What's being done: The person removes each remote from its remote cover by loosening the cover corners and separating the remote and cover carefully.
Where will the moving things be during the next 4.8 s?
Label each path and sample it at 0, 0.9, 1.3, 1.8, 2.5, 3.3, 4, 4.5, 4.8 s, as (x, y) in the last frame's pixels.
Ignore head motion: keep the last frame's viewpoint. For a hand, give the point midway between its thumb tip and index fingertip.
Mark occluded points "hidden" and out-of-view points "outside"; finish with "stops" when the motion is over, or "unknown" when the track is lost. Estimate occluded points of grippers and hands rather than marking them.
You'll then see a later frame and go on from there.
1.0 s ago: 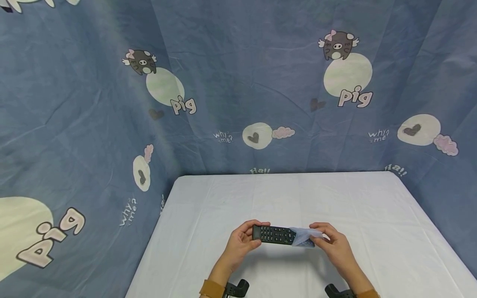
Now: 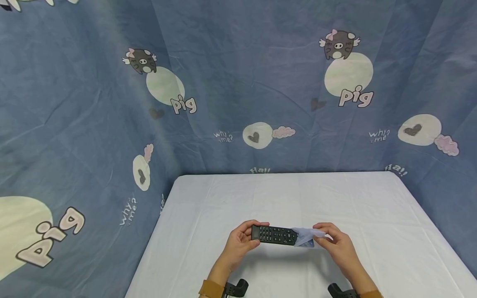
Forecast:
black remote control: (281, 236) (280, 235) (280, 235) (280, 235) (279, 236) (279, 236) (278, 235) (277, 234) (266, 229)
translucent pale blue remote cover: (309, 237) (311, 236) (312, 236) (313, 237) (316, 238) (318, 238) (320, 238) (321, 238) (331, 236)
left hand: (255, 230) (255, 229) (254, 229) (254, 229) (253, 230) (252, 229) (251, 229) (248, 228) (238, 224)
right hand: (305, 234) (308, 234) (309, 234) (310, 234) (312, 236) (314, 237) (315, 237) (318, 236) (330, 235)

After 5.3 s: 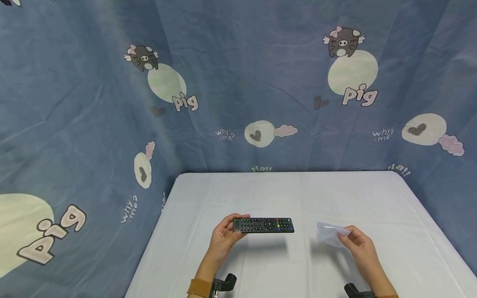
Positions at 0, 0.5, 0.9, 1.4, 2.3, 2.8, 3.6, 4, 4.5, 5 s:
black remote control: (264, 225) (264, 223) (259, 223) (258, 230) (257, 233) (258, 234) (260, 239) stops
translucent pale blue remote cover: (332, 234) (332, 236) (331, 237) (326, 236) (318, 239) (320, 241) (321, 243) (320, 246) (317, 248) (313, 248)
left hand: (235, 223) (237, 223) (236, 225) (238, 231) (236, 234) (236, 236) (240, 249) (243, 256) (248, 259) (248, 251)
right hand: (329, 233) (328, 231) (327, 231) (322, 229) (316, 231) (322, 242) (323, 248) (321, 254) (316, 260) (316, 262)

